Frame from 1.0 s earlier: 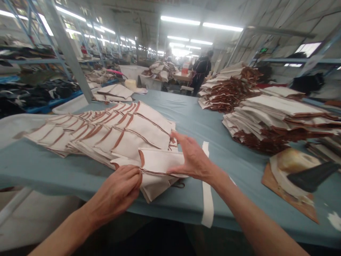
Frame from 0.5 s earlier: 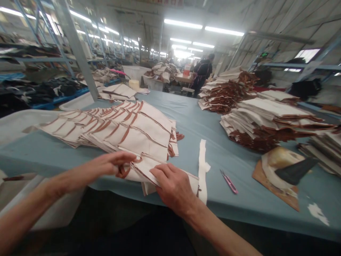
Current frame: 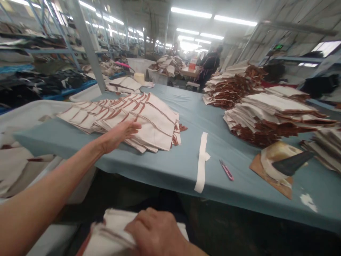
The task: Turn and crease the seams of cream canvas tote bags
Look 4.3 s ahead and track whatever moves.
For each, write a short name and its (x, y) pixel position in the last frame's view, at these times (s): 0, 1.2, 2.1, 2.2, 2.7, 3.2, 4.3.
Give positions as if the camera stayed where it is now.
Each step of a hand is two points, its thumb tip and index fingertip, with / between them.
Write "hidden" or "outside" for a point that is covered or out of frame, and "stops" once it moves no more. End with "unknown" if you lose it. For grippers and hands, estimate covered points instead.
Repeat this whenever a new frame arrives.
cream canvas bag with brown lining: (123, 231) outside outside outside outside outside outside
left hand: (143, 124)/(143, 126) outside outside outside outside outside outside
right hand: (126, 251)/(127, 242) outside/(177, 230) outside outside outside outside outside

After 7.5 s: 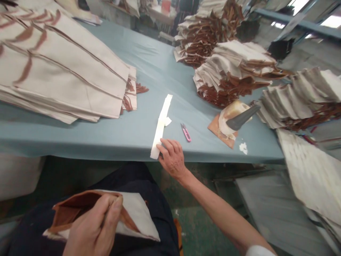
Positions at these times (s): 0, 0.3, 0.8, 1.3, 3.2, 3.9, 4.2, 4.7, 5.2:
cream canvas bag with brown lining: hidden (119, 195) (145, 178) (147, 176) (146, 166) (130, 185) (112, 208) outside outside
white tape strip: (161, 126) (161, 127) (163, 122) (165, 119) hidden (152, 106) (97, 176) (39, 242) outside
right hand: (161, 151)/(156, 146) (152, 157)/(154, 149) (164, 143)/(156, 145) (164, 143)/(155, 146) unknown

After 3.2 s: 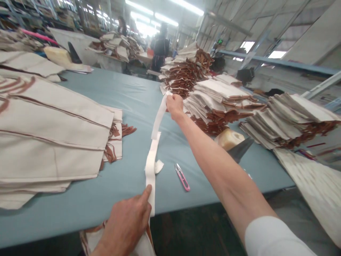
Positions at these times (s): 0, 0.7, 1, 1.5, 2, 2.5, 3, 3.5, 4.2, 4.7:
cream canvas bag with brown lining: (136, 245) outside outside hidden hidden hidden hidden hidden hidden hidden
left hand: (141, 203)/(150, 188) (131, 252)/(142, 234) outside unknown

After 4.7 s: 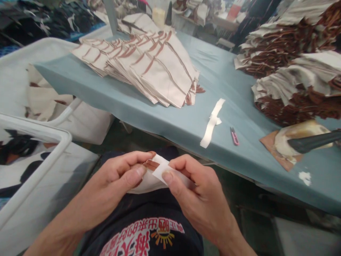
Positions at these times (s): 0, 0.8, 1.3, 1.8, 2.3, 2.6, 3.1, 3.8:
cream canvas bag with brown lining: (149, 178) (140, 175) (142, 175) (146, 173) (142, 176) (141, 176) (143, 170) (131, 165)
white tape strip: (165, 171) (156, 167) (156, 166) (157, 164) (154, 168) (154, 168) (154, 163) (155, 161)
left hand: (151, 167)/(157, 160) (143, 165)/(152, 159) (143, 164)/(150, 158) (147, 166)/(150, 157) (143, 167)/(149, 166) (141, 167)/(147, 164) (149, 168)/(149, 161) (146, 167)/(153, 158)
right hand: (165, 171)/(166, 182) (150, 164)/(155, 173) (150, 163)/(154, 169) (151, 161)/(154, 166) (149, 167)/(154, 172) (149, 167)/(153, 172) (147, 165)/(154, 171) (148, 163)/(157, 171)

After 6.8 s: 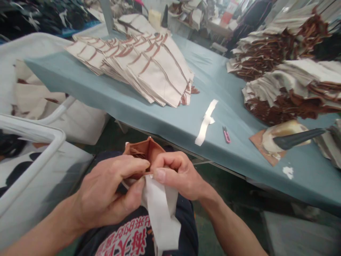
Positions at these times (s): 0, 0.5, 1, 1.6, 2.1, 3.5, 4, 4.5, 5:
cream canvas bag with brown lining: (157, 185) (151, 187) (162, 191) (159, 192) (156, 201) (152, 202) (158, 200) (157, 204) (164, 192)
white tape strip: (159, 213) (159, 216) (157, 218) (157, 212) (150, 213) hidden (190, 244) (167, 225) (190, 194)
left hand: (138, 176)/(145, 169) (139, 168)/(138, 180) (151, 175)/(144, 188) (149, 170)/(136, 191) (148, 178)/(139, 199) unknown
right hand: (144, 182)/(157, 183) (154, 180)/(163, 189) (150, 179)/(158, 185) (157, 171)/(164, 187) (158, 182)/(157, 188) (158, 163)/(157, 176) (168, 191)/(159, 190) (133, 193)/(162, 193) (175, 151)/(186, 165)

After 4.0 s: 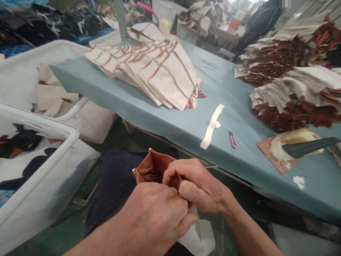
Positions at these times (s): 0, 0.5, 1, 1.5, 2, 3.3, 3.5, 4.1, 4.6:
cream canvas bag with brown lining: (168, 196) (167, 200) (173, 189) (154, 196) (152, 196) (141, 196) (142, 198) (146, 193) (145, 195)
white tape strip: (198, 238) (176, 220) (199, 192) (178, 197) (177, 201) (165, 200) (165, 172) (169, 205) (168, 199)
left hand: (194, 205)/(180, 224) (173, 185)/(145, 196) (150, 172)/(138, 183) (150, 181)/(144, 188) (153, 169)/(149, 179) (143, 176)/(134, 181) (139, 174)/(133, 184) (134, 168)/(135, 184) (139, 172)/(137, 190)
right hand: (180, 186)/(168, 187) (146, 187)/(170, 190) (186, 151)/(194, 165) (153, 174)/(162, 179) (153, 162)/(160, 170) (141, 167)/(147, 170) (142, 170)/(143, 175) (143, 163)/(144, 172) (149, 168)/(147, 177)

